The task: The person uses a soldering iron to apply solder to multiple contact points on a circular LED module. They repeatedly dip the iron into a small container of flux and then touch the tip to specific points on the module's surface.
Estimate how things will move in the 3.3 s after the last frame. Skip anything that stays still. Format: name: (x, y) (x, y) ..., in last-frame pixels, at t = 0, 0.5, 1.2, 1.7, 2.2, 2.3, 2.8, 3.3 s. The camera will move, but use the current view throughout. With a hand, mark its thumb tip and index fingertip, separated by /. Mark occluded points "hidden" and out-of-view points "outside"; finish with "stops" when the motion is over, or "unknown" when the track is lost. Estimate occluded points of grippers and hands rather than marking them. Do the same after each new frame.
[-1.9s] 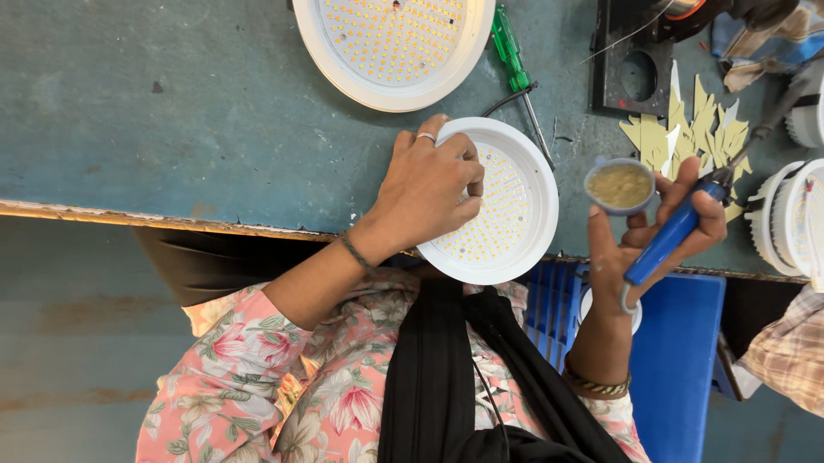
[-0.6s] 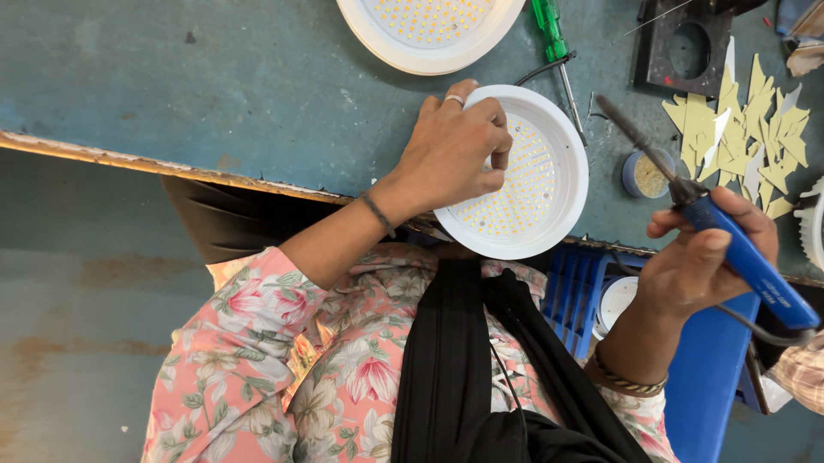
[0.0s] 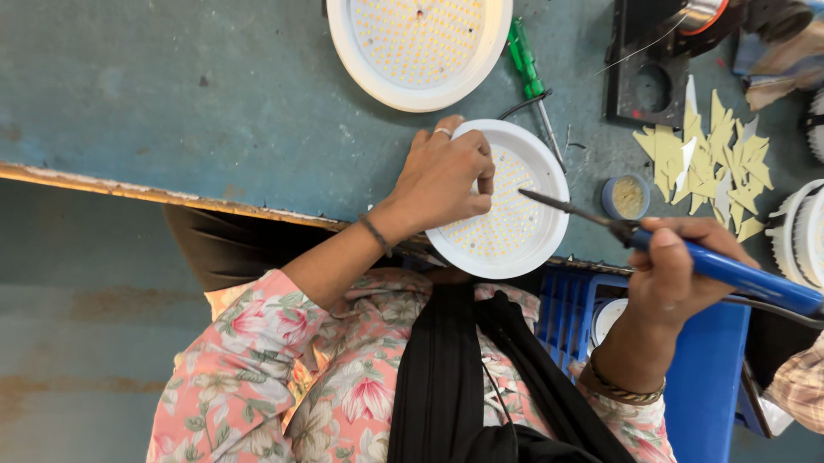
blue soldering iron: (650, 240) (622, 240) (616, 235) (615, 232) (623, 232) (611, 233) (605, 226) (617, 226)
right hand: (674, 231)/(666, 232) (620, 223)/(616, 225) (613, 220)/(607, 220) (603, 217)/(597, 216) (614, 219)/(607, 216) (607, 220)/(599, 217) (595, 212)/(591, 206) (606, 213)/(598, 212)

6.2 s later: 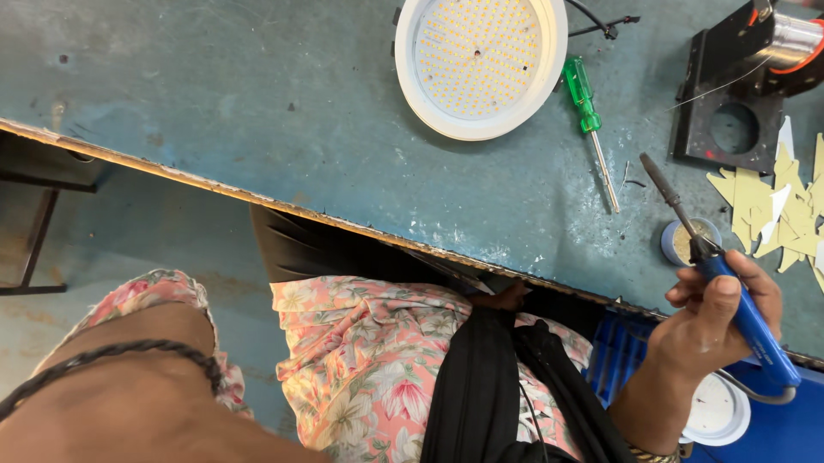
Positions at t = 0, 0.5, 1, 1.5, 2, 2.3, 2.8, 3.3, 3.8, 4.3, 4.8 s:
blue soldering iron: (711, 261) (692, 260) (680, 253) (575, 218) (580, 219) (594, 226) (589, 226) (588, 225) (580, 220) (592, 177) (598, 198)
round white LED module: (479, 53) (479, 53) (477, 78) (477, 234) (478, 236) (478, 234) (477, 235) (474, 236) (471, 235) (482, 241) (493, 221)
right hand: (727, 286)/(728, 266) (706, 280)/(705, 262) (677, 289)/(694, 259) (536, 259)/(559, 233) (532, 259)/(567, 232) (517, 265)/(580, 238) (519, 267)/(574, 238) (524, 268)/(573, 237) (525, 265)/(569, 231) (543, 231)/(584, 184) (546, 245)/(587, 206)

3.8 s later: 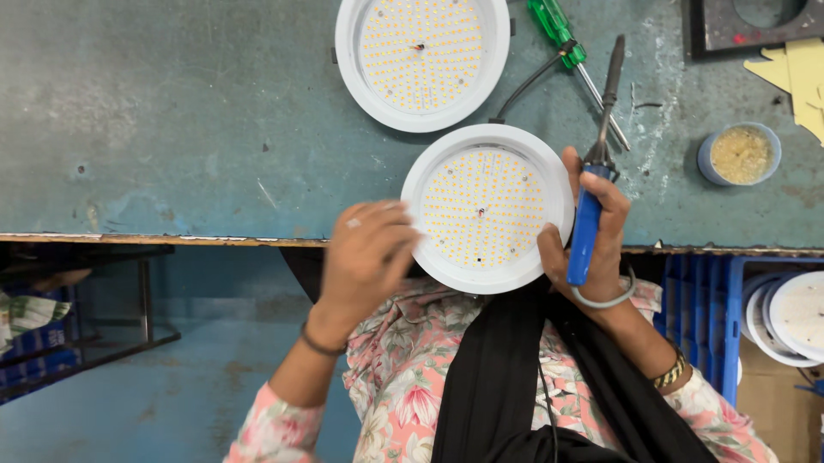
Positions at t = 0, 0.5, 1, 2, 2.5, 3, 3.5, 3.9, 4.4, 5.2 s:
blue soldering iron: (597, 165) (595, 115) (610, 135) (623, 125) (639, 114) (659, 111) (661, 98) (647, 124) (641, 133) (633, 141)
round white LED module: (487, 210) (495, 214) (501, 191) (505, 172) (518, 162) (536, 159) (541, 153) (516, 172) (507, 179) (502, 184)
left hand: (418, 239)/(406, 232) (489, 216)/(482, 211) (498, 190)/(491, 181) (498, 189)/(492, 186) (507, 189)/(499, 191) (505, 190)/(521, 176) (530, 186)/(508, 173) (487, 191)/(499, 178) (501, 200)/(505, 196) (495, 203)/(495, 197)
right hand: (550, 227)/(585, 182) (558, 188)/(585, 127) (567, 201)/(596, 149) (562, 189)/(610, 136) (582, 187)/(621, 133) (593, 183)/(647, 129) (589, 173)/(653, 114) (571, 187)/(632, 133) (568, 193)/(626, 142) (564, 198)/(623, 149)

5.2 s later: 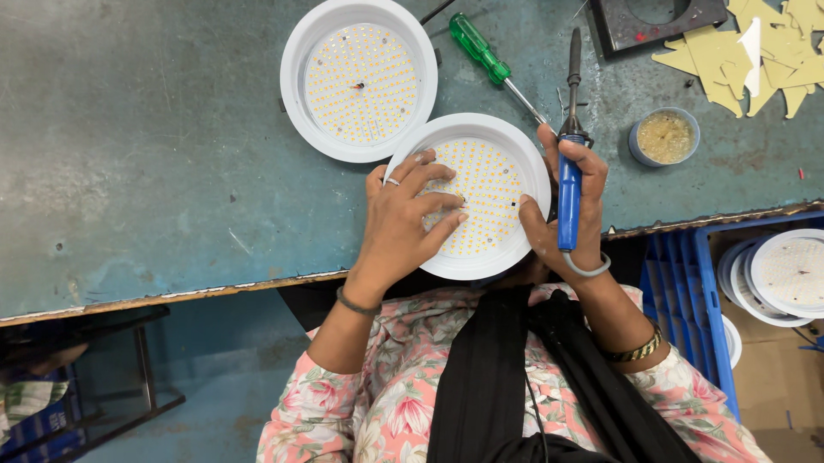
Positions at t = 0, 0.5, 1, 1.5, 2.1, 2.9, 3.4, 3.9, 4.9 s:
blue soldering iron: (572, 139) (579, 134) (618, 99) (813, 121) (783, 78) (685, 109) (619, 130) (599, 142) (598, 145)
small blue flux cup: (663, 136) (663, 136) (663, 136) (663, 136) (669, 125) (577, 171) (546, 181) (531, 185) (531, 187)
round white LED module: (467, 197) (469, 196) (500, 152) (515, 163) (524, 164) (524, 172) (520, 180) (524, 179) (523, 172)
left hand: (459, 216)/(458, 210) (460, 208)/(460, 207) (495, 165)/(489, 165) (505, 175)/(502, 176) (515, 176)/(513, 176) (519, 187)/(514, 182) (513, 191)/(513, 189) (514, 188)/(514, 184) (522, 177)/(513, 172)
right hand: (523, 200)/(563, 148) (524, 199)/(567, 146) (560, 167)/(607, 114) (668, 166)/(783, 124) (654, 143)/(747, 94) (585, 200)/(667, 143) (553, 204)/(595, 163) (547, 206)/(572, 176) (542, 204)/(575, 178)

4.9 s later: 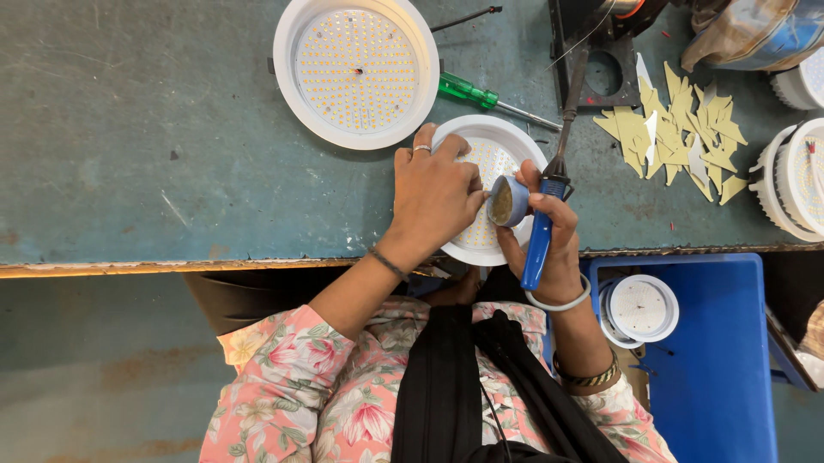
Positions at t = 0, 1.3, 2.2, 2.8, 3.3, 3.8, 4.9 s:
blue soldering iron: (554, 177) (658, 182) (653, 175) (661, 170) (600, 160) (581, 163) (552, 183)
small blue flux cup: (506, 201) (595, 195) (589, 197) (581, 203) (535, 202) (525, 201) (504, 209)
round white LED module: (482, 192) (481, 175) (480, 181) (479, 185) (479, 189) (480, 195) (481, 205)
left hand: (481, 195)/(473, 190) (472, 181)/(474, 180) (467, 186)/(467, 185) (468, 190)/(468, 187) (470, 196)/(472, 191) (472, 202)/(470, 193) (478, 209)/(474, 194)
right hand: (495, 222)/(536, 201) (577, 209)/(640, 184) (568, 213)/(633, 185) (553, 222)/(640, 197) (516, 223)/(579, 191) (507, 220)/(563, 189) (501, 227)/(534, 206)

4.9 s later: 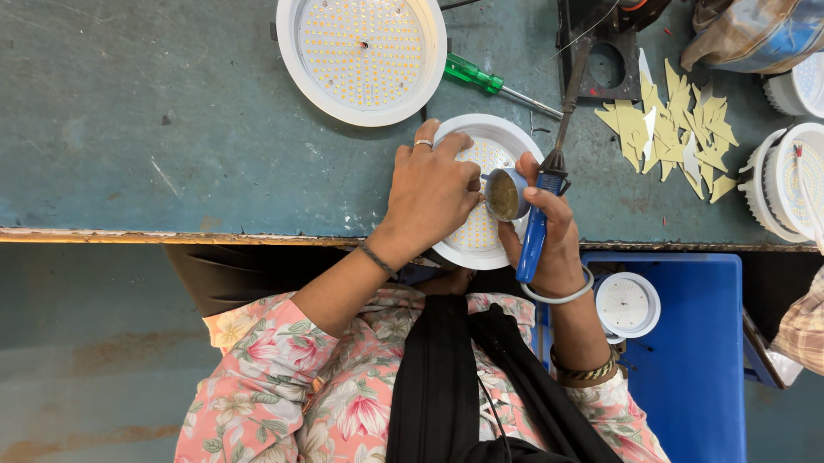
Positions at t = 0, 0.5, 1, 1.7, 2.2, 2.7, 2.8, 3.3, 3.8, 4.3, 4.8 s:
blue soldering iron: (551, 172) (551, 170) (552, 169) (603, 181) (650, 180) (649, 187) (654, 191) (534, 199) (517, 219) (577, 230) (588, 233)
small blue flux cup: (505, 194) (505, 193) (508, 196) (543, 199) (591, 189) (592, 194) stops
round white LED module: (479, 193) (478, 192) (474, 190) (474, 190) (468, 188) (472, 182) (474, 182) (457, 172) (446, 181) (439, 197) (441, 199)
left hand: (475, 197)/(472, 181) (475, 197)/(471, 184) (473, 197)/(466, 184) (468, 191)/(462, 188) (456, 192)/(450, 189) (454, 187)/(449, 186) (455, 185)/(450, 184) (437, 174)/(433, 171) (432, 188)/(422, 186) (430, 202)/(418, 200) (423, 204)/(418, 202)
right hand: (498, 215)/(534, 194) (500, 214)/(532, 191) (497, 217)/(533, 192) (521, 221)/(583, 200) (558, 206)/(627, 193) (560, 203)/(631, 190) (552, 213)/(630, 196) (461, 243)/(516, 217) (453, 268)/(507, 234) (505, 273)/(563, 247) (563, 262)/(593, 240)

